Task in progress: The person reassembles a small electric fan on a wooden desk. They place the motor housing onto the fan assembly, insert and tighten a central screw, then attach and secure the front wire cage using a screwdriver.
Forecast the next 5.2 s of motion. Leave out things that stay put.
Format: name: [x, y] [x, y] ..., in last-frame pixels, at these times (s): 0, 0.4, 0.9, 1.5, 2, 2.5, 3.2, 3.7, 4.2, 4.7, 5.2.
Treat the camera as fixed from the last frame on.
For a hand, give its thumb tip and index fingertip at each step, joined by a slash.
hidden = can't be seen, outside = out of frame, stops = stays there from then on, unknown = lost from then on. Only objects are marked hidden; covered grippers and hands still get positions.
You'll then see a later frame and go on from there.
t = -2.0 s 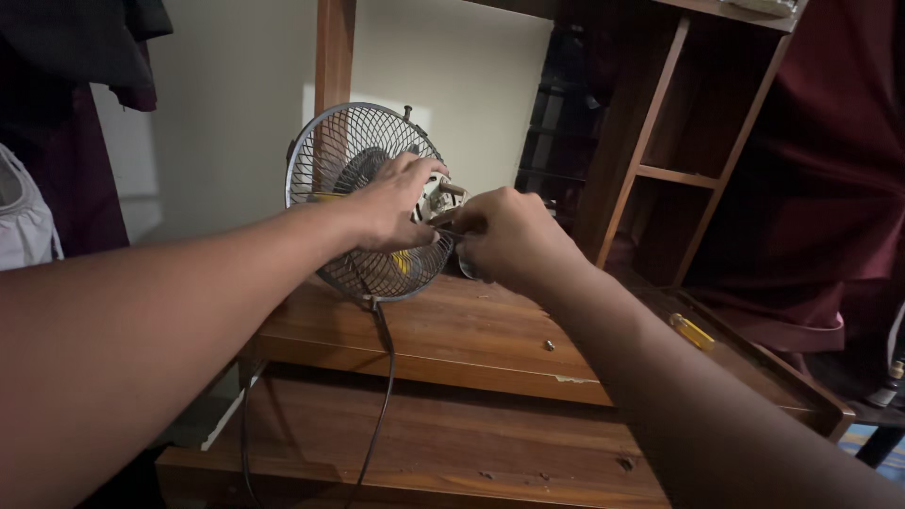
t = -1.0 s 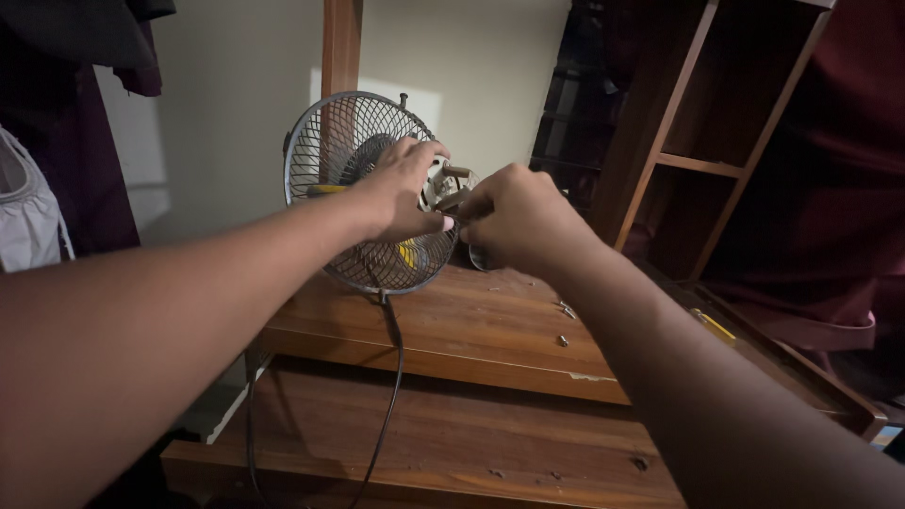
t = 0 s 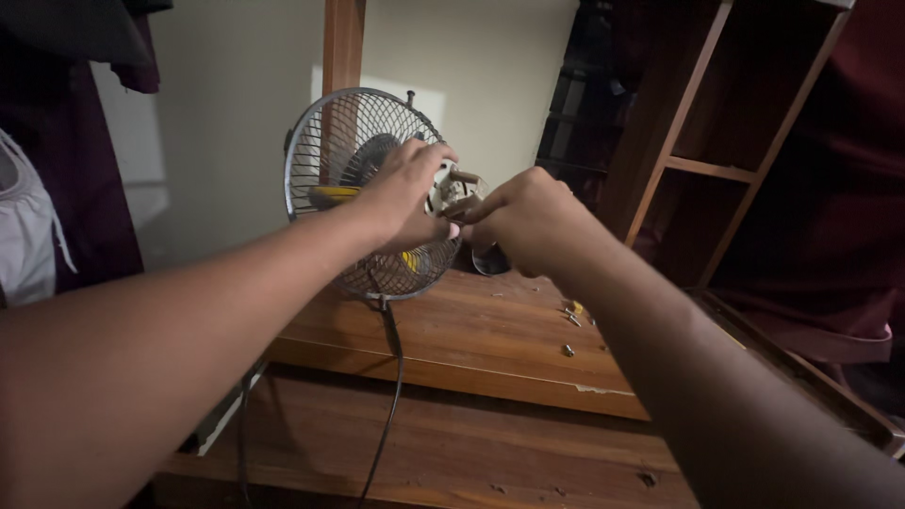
clear-handled screwdriver: [464, 225] [468, 227] [471, 234] [465, 244] [460, 253] hidden hidden [465, 257] [466, 261] [464, 254] [475, 258]
left hand: [454, 242]/[450, 163] [451, 241]/[449, 162] [453, 238]/[452, 160] [454, 245]/[452, 164] [449, 262]/[449, 171] stops
right hand: [471, 240]/[467, 236] [474, 231]/[470, 232] [473, 223]/[474, 241] [470, 243]/[475, 238] [458, 264]/[478, 258] [467, 262]/[474, 257] [468, 259]/[471, 252] [474, 279]/[478, 260] [465, 243]/[470, 265] [475, 269]/[468, 244] [481, 250]/[478, 256]

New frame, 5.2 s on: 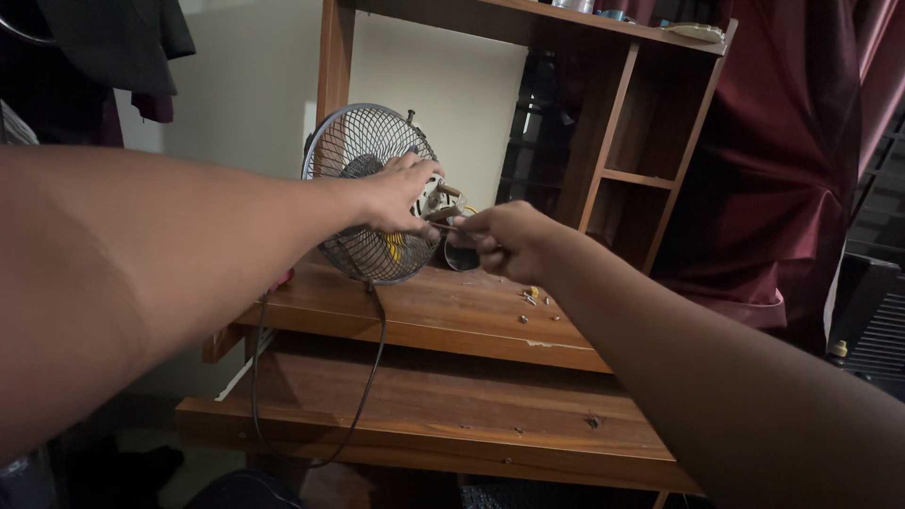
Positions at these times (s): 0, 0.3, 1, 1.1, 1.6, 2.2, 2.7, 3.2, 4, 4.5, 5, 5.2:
right hand: [462, 225]/[460, 231] [457, 238]/[456, 229] [454, 224]/[451, 226] [459, 226]/[460, 229] [445, 224]/[457, 240] [457, 234]/[463, 233] [452, 233]/[460, 232] [456, 224]/[468, 247] [450, 241]/[463, 234] [462, 225]/[473, 253] [456, 238]/[472, 246] [458, 228]/[468, 250]

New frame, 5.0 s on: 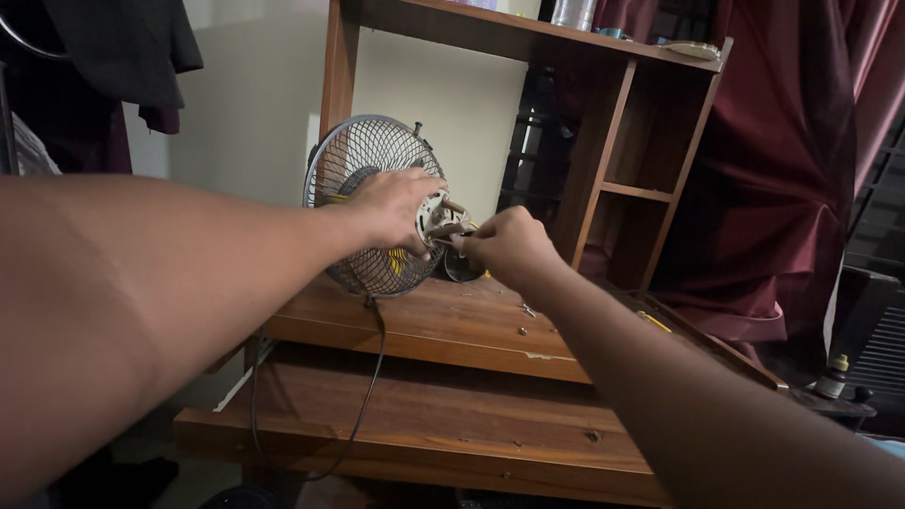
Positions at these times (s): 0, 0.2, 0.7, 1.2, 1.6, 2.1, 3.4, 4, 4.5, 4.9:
black plastic motor housing: [464, 264] [464, 264] [464, 264] [464, 264] [464, 264] [464, 264] [464, 264] [464, 264] [464, 264] [470, 235]
clear-handled screwdriver: [457, 243] [460, 247] [446, 245] [450, 248] [469, 258] [453, 251] [446, 251] [465, 271] [495, 287] [509, 295]
left hand: [429, 266]/[441, 184] [430, 265]/[443, 184] [430, 267]/[441, 183] [432, 270]/[443, 187] [433, 269]/[449, 188] [433, 267]/[449, 188] [433, 269]/[447, 189] [437, 264]/[451, 187] [435, 251]/[440, 187] [448, 243]/[452, 175]
right hand: [458, 249]/[474, 256] [460, 239]/[469, 260] [454, 247]/[463, 250] [450, 255]/[460, 255] [464, 244]/[461, 248] [455, 246]/[457, 256] [453, 262]/[465, 261] [469, 267]/[469, 276] [493, 295]/[506, 294] [497, 252]/[516, 239]

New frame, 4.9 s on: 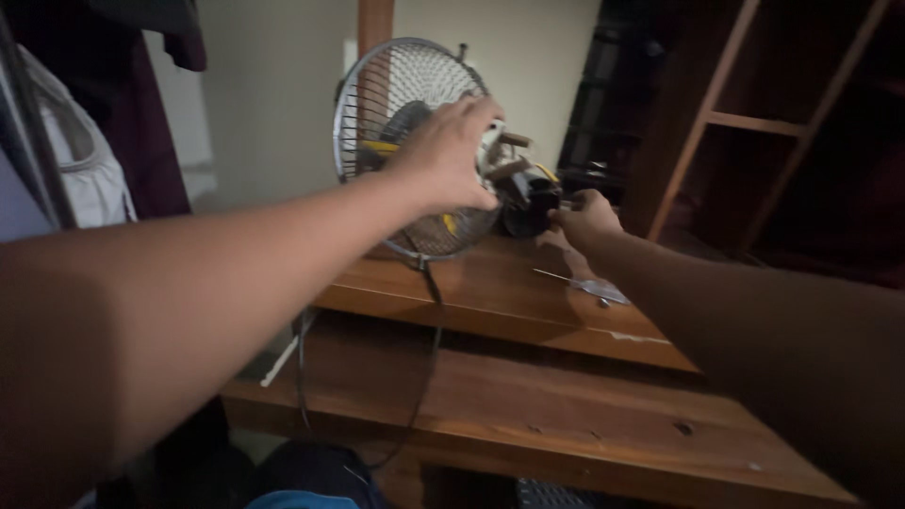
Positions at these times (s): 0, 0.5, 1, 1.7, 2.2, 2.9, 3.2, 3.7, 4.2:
black plastic motor housing: [530, 208] [524, 209] [514, 211] [565, 195] [562, 193] [565, 184] [568, 196] [567, 228] [583, 238]
left hand: [495, 208]/[500, 120] [486, 214]/[503, 129] [483, 216]/[504, 138] [480, 217]/[492, 129] [476, 218]/[497, 130] [476, 220]/[505, 118] [477, 224]/[514, 130] [475, 232]/[514, 129] [489, 224]/[483, 136]
right hand: [550, 212]/[573, 195] [560, 205]/[561, 212] [533, 214]/[541, 217] [590, 195]/[611, 197] [552, 209]/[546, 200] [526, 198]/[576, 184] [567, 187]/[554, 186] [587, 176]/[559, 208] [564, 171]/[611, 206]

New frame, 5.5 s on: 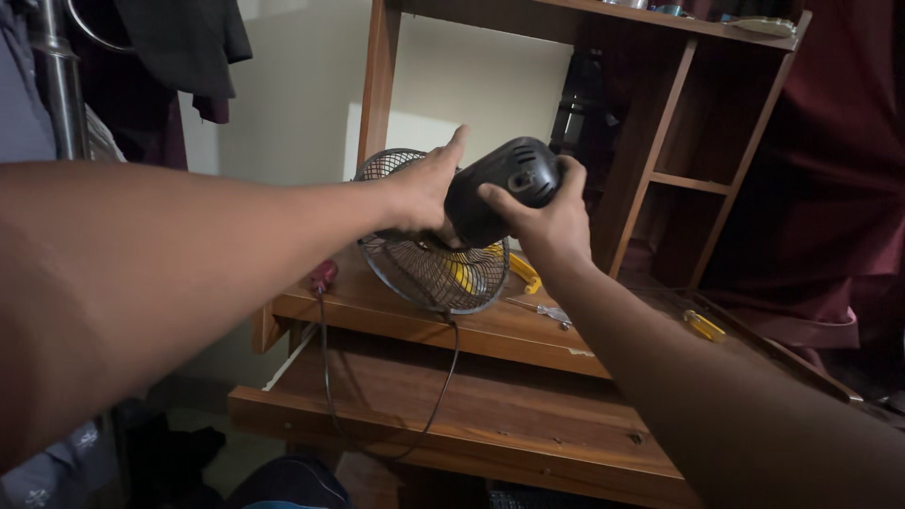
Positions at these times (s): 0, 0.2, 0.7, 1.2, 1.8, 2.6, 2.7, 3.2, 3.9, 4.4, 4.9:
small electric fan with wire cage: [430, 235] [428, 236] [431, 248] [442, 251] [442, 253] [439, 256] stops
black plastic motor housing: [501, 191] [496, 192] [486, 189] [470, 189] [460, 195] [463, 193] [460, 193] [455, 188] [452, 184] [459, 189] [453, 193]
left hand: [456, 250]/[460, 122] [454, 251]/[464, 129] [446, 247]/[450, 138] [467, 245]/[436, 175] [468, 234]/[425, 192] [474, 227]/[419, 179] [481, 221]/[423, 173] [481, 208]/[417, 192] [459, 183]/[415, 200] [446, 171]/[421, 215] [441, 155]/[425, 200]
right hand: [484, 196]/[557, 161] [479, 196]/[552, 164] [469, 196]/[538, 156] [450, 210]/[506, 156] [463, 254]/[511, 233] [463, 254]/[492, 239] [464, 254]/[493, 240] [446, 247]/[475, 252] [432, 233]/[475, 205] [432, 231]/[472, 212] [440, 227]/[482, 198]

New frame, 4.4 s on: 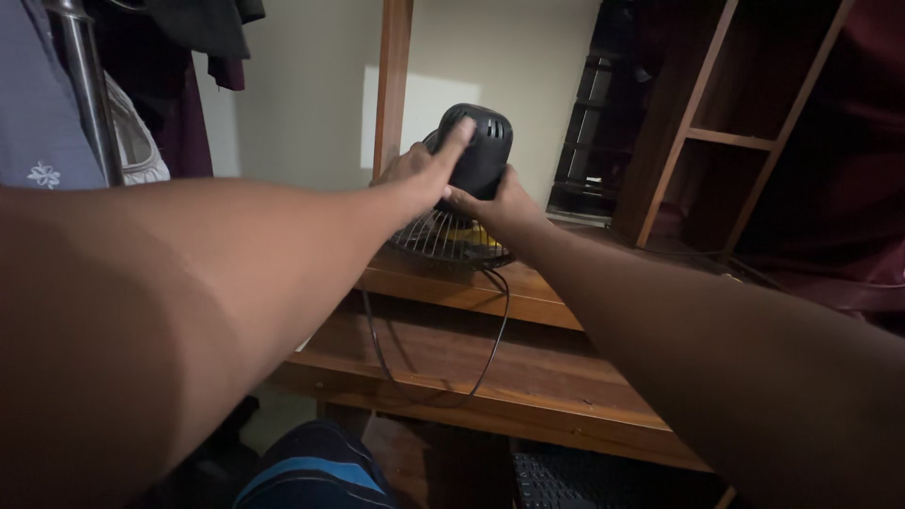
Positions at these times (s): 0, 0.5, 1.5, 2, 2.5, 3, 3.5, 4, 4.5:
small electric fan with wire cage: [450, 218] [447, 217] [447, 221] [451, 212] [451, 193] [456, 177] stops
left hand: [459, 132]/[432, 180] [454, 114]/[436, 164] [477, 114]/[439, 159] [477, 123]/[441, 153] [482, 152]/[444, 143] [466, 125]/[443, 123] [465, 136]/[456, 118] [464, 129]/[450, 118] [478, 221]/[455, 113]
right hand: [444, 195]/[485, 176] [452, 191]/[496, 162] [463, 208]/[513, 201] [511, 179]/[514, 184] [532, 129]/[511, 160] [517, 143]/[526, 161] [513, 161]/[526, 168] [516, 156]/[519, 171] [530, 157]/[528, 170]

